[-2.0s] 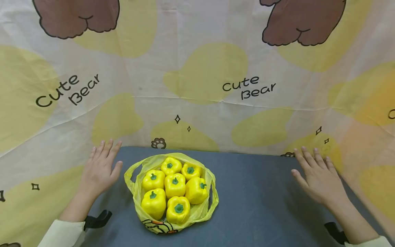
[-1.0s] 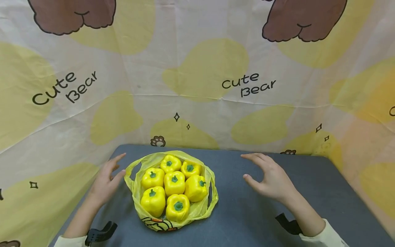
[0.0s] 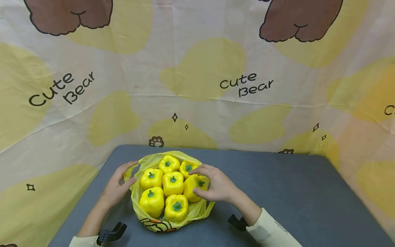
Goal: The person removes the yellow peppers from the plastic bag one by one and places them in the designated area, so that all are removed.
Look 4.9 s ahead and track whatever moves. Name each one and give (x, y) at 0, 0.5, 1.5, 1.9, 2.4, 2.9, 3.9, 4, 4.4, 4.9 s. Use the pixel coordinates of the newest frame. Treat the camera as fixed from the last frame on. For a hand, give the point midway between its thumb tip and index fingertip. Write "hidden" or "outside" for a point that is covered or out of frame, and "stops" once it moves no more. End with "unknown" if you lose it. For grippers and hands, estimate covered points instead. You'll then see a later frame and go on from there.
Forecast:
yellow bell pepper: (195, 187) (195, 187) (195, 188) (195, 187) (195, 184) (198, 178) (225, 166) (226, 165) (231, 166) (232, 167)
left hand: (134, 171) (137, 172) (138, 176) (138, 177) stops
right hand: (189, 183) (188, 184) (189, 187) (189, 187) (189, 183) (193, 177) (218, 163) (220, 163) (223, 163) (225, 164)

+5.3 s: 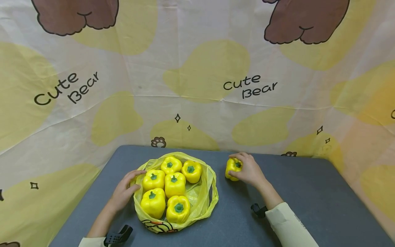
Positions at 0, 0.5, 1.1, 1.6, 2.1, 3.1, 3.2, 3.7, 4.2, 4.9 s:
right hand: (227, 165) (227, 164) (228, 162) (216, 168) (193, 185) (176, 205) stops

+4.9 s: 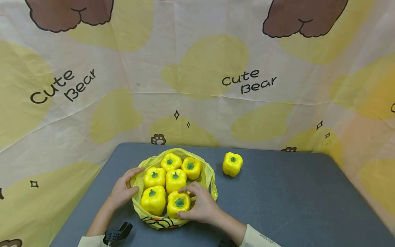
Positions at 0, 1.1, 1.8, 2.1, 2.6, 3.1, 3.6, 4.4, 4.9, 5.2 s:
yellow bell pepper: (178, 204) (188, 191) (209, 175) (219, 171) (237, 166) (251, 164) (254, 165) stops
right hand: (175, 205) (186, 189) (207, 174) (218, 170) (237, 163) (251, 161) stops

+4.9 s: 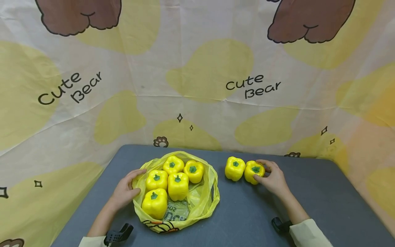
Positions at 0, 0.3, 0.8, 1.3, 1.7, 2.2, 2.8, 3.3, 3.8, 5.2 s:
right hand: (253, 169) (253, 168) (252, 164) (240, 162) (226, 162) (211, 166) (191, 176) (183, 183) stops

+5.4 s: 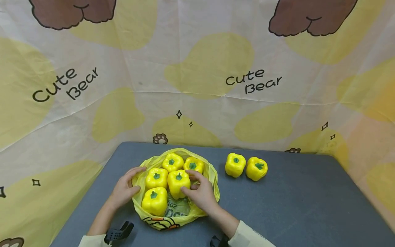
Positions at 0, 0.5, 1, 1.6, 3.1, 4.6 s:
yellow bell pepper: (179, 184) (182, 184) (188, 179) (208, 162) (264, 151) (278, 167)
right hand: (181, 180) (183, 180) (191, 175) (210, 160) (268, 148) (283, 165)

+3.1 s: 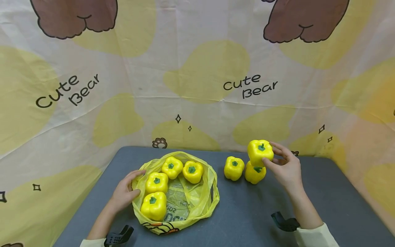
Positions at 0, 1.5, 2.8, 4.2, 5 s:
yellow bell pepper: (260, 153) (276, 170) stops
right hand: (265, 151) (281, 168) (280, 160) (219, 160) (189, 168)

